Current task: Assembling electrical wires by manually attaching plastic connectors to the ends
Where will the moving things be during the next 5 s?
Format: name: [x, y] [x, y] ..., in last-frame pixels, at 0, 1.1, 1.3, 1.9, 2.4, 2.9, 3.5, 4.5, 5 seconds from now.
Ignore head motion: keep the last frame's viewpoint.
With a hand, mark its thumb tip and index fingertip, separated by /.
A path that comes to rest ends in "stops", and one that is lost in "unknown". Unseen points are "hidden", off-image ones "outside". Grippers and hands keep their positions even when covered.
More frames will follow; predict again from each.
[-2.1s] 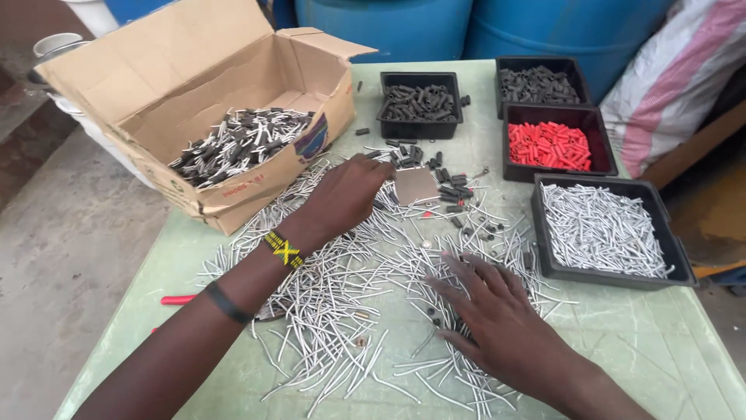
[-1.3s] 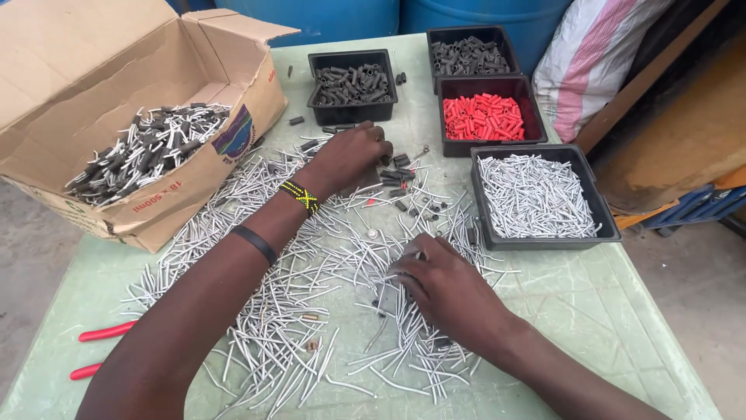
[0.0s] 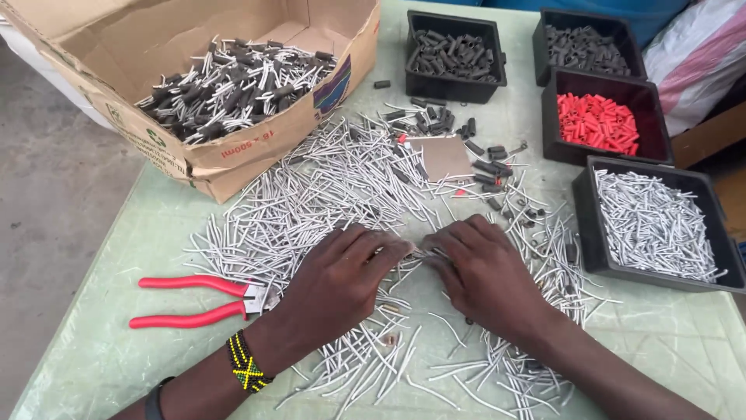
black plastic connector sleeve: hidden [427, 271] [430, 276] [419, 281] [424, 288] [412, 275] [418, 281] [428, 289] [426, 289]
small bunch of short white wires: [429, 251] [444, 274] [442, 279] [448, 302] [439, 290] [442, 283] [443, 281] [437, 289] [429, 288]
left hand: [370, 263]/[407, 244] [397, 274]/[426, 255] [414, 284]/[433, 264] [420, 285]/[433, 280] [437, 297]/[439, 289] [415, 278]/[423, 273] [424, 285]/[429, 279] [425, 292]/[438, 280] [429, 293]/[437, 282]
right hand: [428, 260]/[426, 244] [444, 287]/[447, 272] [447, 294]/[445, 276] [442, 291]/[448, 300] [450, 293]/[452, 297] [470, 267]/[468, 283] [460, 278]/[451, 272] [459, 294]/[451, 289] [447, 303]/[448, 291]

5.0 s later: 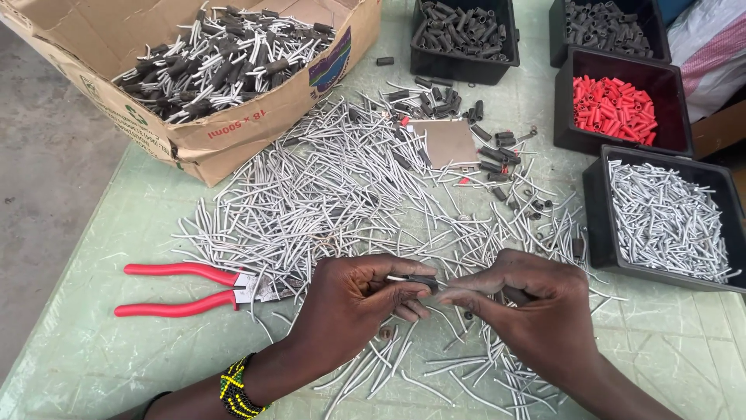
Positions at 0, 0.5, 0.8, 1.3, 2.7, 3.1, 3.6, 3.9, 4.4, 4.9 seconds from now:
black plastic connector sleeve: [423, 282] [417, 273] [414, 268] [423, 285] [416, 265] [412, 271] [419, 276] [430, 290] hidden hidden
small bunch of short white wires: [427, 282] [417, 272] [412, 269] [418, 283] [440, 265] [428, 274] [425, 271] [430, 284] hidden hidden
left hand: [426, 286]/[435, 275] [421, 280]/[429, 267] [422, 278]/[426, 266] [431, 293]/[437, 282] [417, 272]/[424, 272] [419, 281]/[426, 272] [430, 293]/[432, 263] [437, 298]/[439, 281] outside [450, 123]/[478, 121]
right hand: [445, 299]/[447, 286] [447, 304]/[451, 269] [442, 291]/[450, 276] [449, 293]/[444, 281] [483, 275]/[477, 268] [460, 289]/[450, 272] [460, 283]/[450, 248] [451, 298]/[438, 274] [481, 350]/[472, 300] [477, 378]/[442, 325]

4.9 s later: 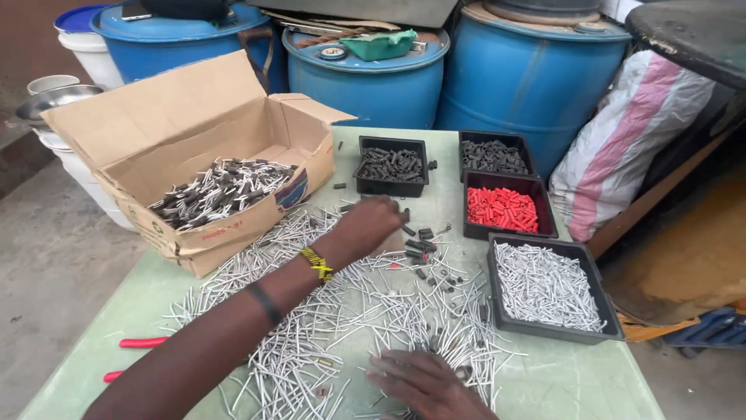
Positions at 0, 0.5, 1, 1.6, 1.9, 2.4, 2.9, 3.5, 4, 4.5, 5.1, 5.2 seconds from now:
black plastic connector sleeve: hidden hidden [303, 259] [301, 269] [299, 268] [316, 274] [328, 294] [323, 295] [330, 305] [337, 313] [344, 320] [343, 321]
left hand: [383, 224]/[402, 221] [414, 224]/[407, 216] [302, 265]/[301, 261] [299, 275]/[292, 275] [300, 272]/[295, 271] [315, 281]/[314, 271] [325, 303]/[325, 292] [321, 300]/[320, 293] [327, 311]/[331, 300] [329, 322]/[335, 312] stops
right hand: outside/[370, 376] [385, 400]/[373, 378] [363, 329]/[353, 305] [332, 336]/[324, 316] [356, 309]/[355, 295] [384, 287]/[361, 276] [374, 337]/[360, 321] [369, 343]/[371, 324] [379, 324]/[373, 310] [376, 315]/[377, 297] [360, 340]/[359, 324] [364, 340]/[362, 328]

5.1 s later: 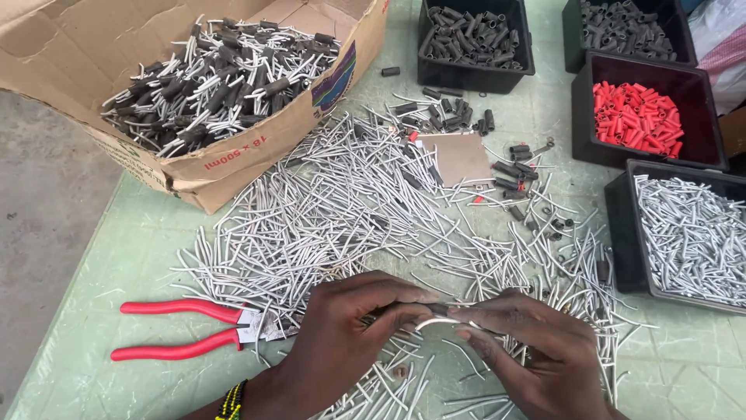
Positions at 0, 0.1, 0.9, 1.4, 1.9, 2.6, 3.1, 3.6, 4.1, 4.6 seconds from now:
black plastic connector sleeve: [436, 309] [439, 315] [430, 302] [443, 321] [441, 313] [443, 330] [441, 329] [431, 301] stops
small bunch of short white wires: [444, 321] [452, 324] [467, 306] [471, 314] [468, 309] [476, 320] [474, 320] [471, 297] [464, 299] [470, 306]
left hand: [423, 307]/[432, 303] [424, 315]/[432, 305] [421, 305]/[422, 292] [432, 319]/[432, 311] [432, 320]/[432, 307] [441, 333]/[444, 325] [447, 336]/[446, 326] [418, 303]/[422, 297] stops
right hand: [458, 336]/[456, 313] [465, 335]/[457, 317] [483, 317]/[478, 303] [468, 335]/[474, 308] [474, 327]/[470, 313] [464, 337]/[461, 341] [479, 324]/[459, 326] [528, 300]/[484, 302] [525, 316]/[487, 302] [524, 320]/[494, 300]

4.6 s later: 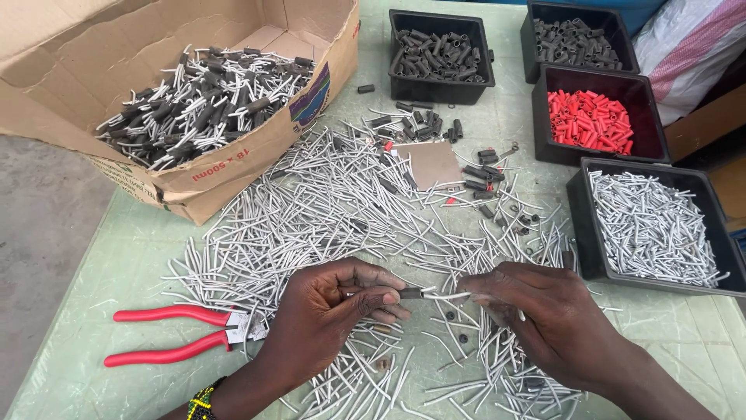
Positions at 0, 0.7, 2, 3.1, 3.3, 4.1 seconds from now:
black plastic connector sleeve: [410, 293] [419, 304] [433, 307] [419, 302] [421, 304] [419, 310]
small bunch of short white wires: [443, 295] [430, 303] [424, 307] [418, 302] [420, 304] [409, 306]
left hand: [393, 293]/[397, 288] [405, 310]/[406, 299] [375, 309]/[407, 298] [371, 312]/[395, 309] [391, 305]/[392, 309] [409, 318]/[410, 300]
right hand: [491, 305]/[465, 289] [472, 324]/[423, 281] [453, 317]/[437, 249] [458, 304]/[434, 318] [455, 305]/[431, 307] [452, 303]/[426, 343]

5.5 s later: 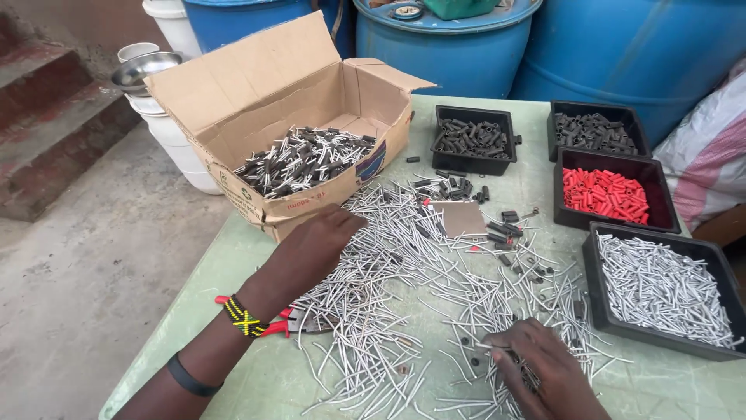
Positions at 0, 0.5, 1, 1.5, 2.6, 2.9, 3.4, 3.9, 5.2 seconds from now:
black plastic connector sleeve: hidden hidden hidden [406, 234] [421, 295] [430, 305] [435, 318] [428, 309] [436, 324]
left hand: [327, 242]/[364, 227] [420, 227]/[426, 224] [391, 224]/[418, 219] [380, 245]/[395, 238] [409, 301]/[424, 285] [421, 312]/[432, 295] [428, 325]/[437, 308] [419, 320]/[433, 297] [431, 330]/[446, 314]
right hand: [497, 356]/[485, 339] [479, 367]/[470, 354] [492, 343]/[483, 325] [451, 295]/[451, 287] [485, 334]/[483, 315] [477, 338]/[475, 320] [466, 334]/[460, 327] [466, 328]/[461, 314] [467, 333]/[468, 323]

